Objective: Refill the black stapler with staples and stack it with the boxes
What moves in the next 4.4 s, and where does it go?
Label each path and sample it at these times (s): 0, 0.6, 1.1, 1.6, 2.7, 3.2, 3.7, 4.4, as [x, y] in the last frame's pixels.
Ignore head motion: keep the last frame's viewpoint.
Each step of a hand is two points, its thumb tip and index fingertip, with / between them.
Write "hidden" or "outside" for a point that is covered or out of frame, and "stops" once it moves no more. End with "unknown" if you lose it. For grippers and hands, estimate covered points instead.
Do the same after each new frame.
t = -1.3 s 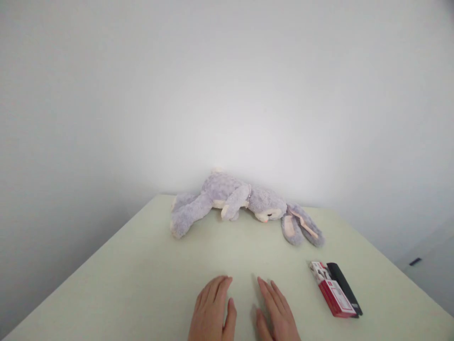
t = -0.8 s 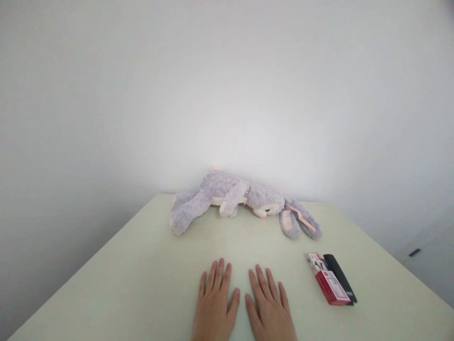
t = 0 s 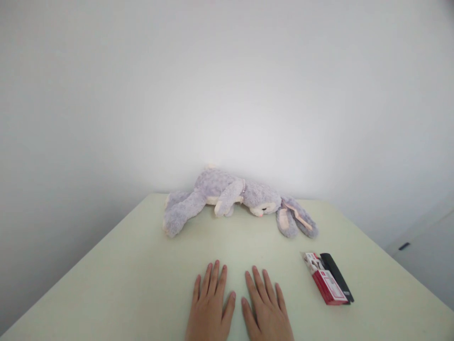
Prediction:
black stapler: [338, 277] [338, 277] [338, 277] [338, 277] [338, 277] [338, 277] [338, 277] [248, 291]
red-bordered white staple box: [331, 286] [331, 286] [331, 286] [331, 286] [331, 286] [331, 286] [331, 286] [234, 300]
small white binder clip box: [313, 261] [313, 261] [313, 261] [313, 261] [313, 261] [313, 261] [313, 261] [236, 271]
left hand: [230, 294]/[228, 268] [230, 294]/[227, 268] [229, 293]/[227, 269] [229, 293]/[227, 268] [228, 294]/[227, 269] [228, 295]/[227, 270] [275, 306]/[269, 281] [238, 288]/[237, 273]

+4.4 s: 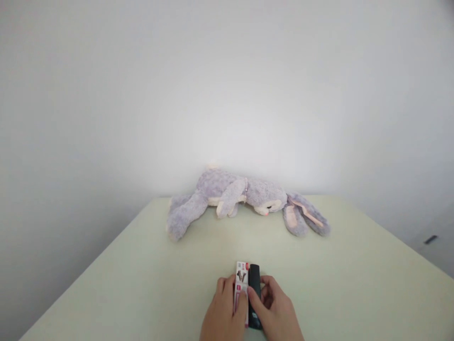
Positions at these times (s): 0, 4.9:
red-bordered white staple box: [240, 305] [214, 257]
small white binder clip box: [242, 274] [234, 267]

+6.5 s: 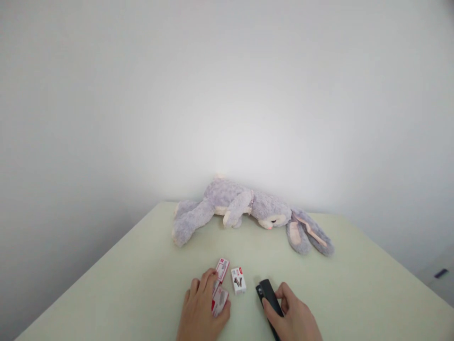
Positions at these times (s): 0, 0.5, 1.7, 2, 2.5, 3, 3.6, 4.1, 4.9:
black stapler: [270, 305] [247, 304] [179, 296] stops
red and grey staple box: [220, 301] [231, 308] [162, 308] stops
red-bordered white staple box: [221, 269] [223, 278] [163, 277] stops
small white binder clip box: [238, 279] [234, 280] [173, 278] stops
left hand: [220, 301]/[220, 275] [234, 304]/[227, 280] [238, 323]/[239, 293] [243, 319]/[240, 285] stops
right hand: [266, 300]/[274, 304] [242, 298]/[247, 304] [257, 320]/[257, 290] [260, 318]/[266, 292] stops

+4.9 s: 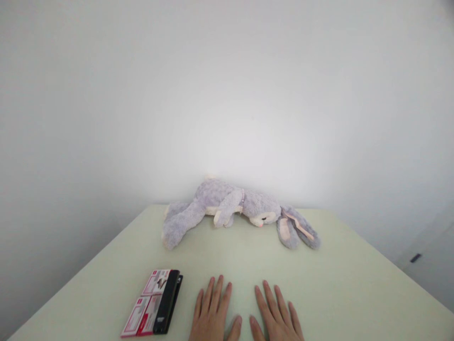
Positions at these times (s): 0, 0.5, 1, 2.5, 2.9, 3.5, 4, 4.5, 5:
black stapler: [168, 301] [168, 301] [219, 281] [260, 286] stops
red and grey staple box: [149, 314] [149, 314] [149, 314] hidden [248, 331] [258, 329] [245, 334] [257, 329] [257, 335]
left hand: [233, 317]/[232, 285] [242, 336]/[248, 306] outside unknown
right hand: [253, 317]/[257, 289] [187, 297]/[203, 264] [223, 292]/[216, 277] unknown

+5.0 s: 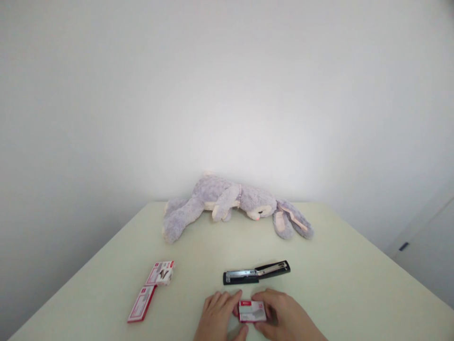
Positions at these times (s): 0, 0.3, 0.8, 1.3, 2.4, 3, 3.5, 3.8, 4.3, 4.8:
black stapler: [256, 274] [256, 274] [263, 287] [262, 287] [249, 291] [263, 300] [248, 300] [249, 301] [249, 301] [250, 305]
red and grey staple box: [252, 311] [246, 314] [246, 314] [246, 314] [246, 314] [231, 302] [237, 308] [237, 308] [237, 308] hidden
red-bordered white staple box: [141, 303] [141, 303] [141, 303] [141, 303] [141, 303] [141, 303] [141, 303] [150, 315] [226, 308] [238, 315]
left hand: [239, 325]/[243, 296] [230, 286]/[229, 269] [239, 308]/[239, 292] [239, 309]/[238, 293] [231, 296]/[234, 290] [220, 331]/[235, 286] [189, 299]/[189, 281] [148, 315]/[150, 294] [224, 334]/[226, 295] [209, 292]/[215, 273]
right hand: [265, 326]/[252, 306] [246, 319]/[239, 314] [246, 292]/[242, 296] [253, 291]/[250, 297] [254, 297]/[248, 292] [256, 289]/[264, 300] [245, 288]/[249, 301] [246, 289]/[250, 300] [246, 288]/[249, 299] [245, 292]/[248, 299]

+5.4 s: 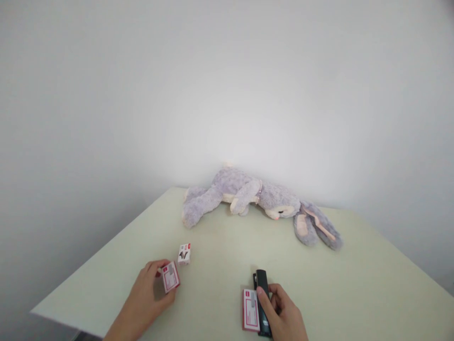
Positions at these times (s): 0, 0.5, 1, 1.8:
red-bordered white staple box: [170, 277] [249, 307] [253, 312] [249, 313]
small white binder clip box: [184, 254] [184, 254] [184, 254] [250, 280]
left hand: [173, 284]/[172, 264] [247, 333]/[257, 297] [248, 322]/[249, 277] [246, 270]/[246, 267]
right hand: [260, 288]/[261, 297] [268, 300]/[262, 296] unknown

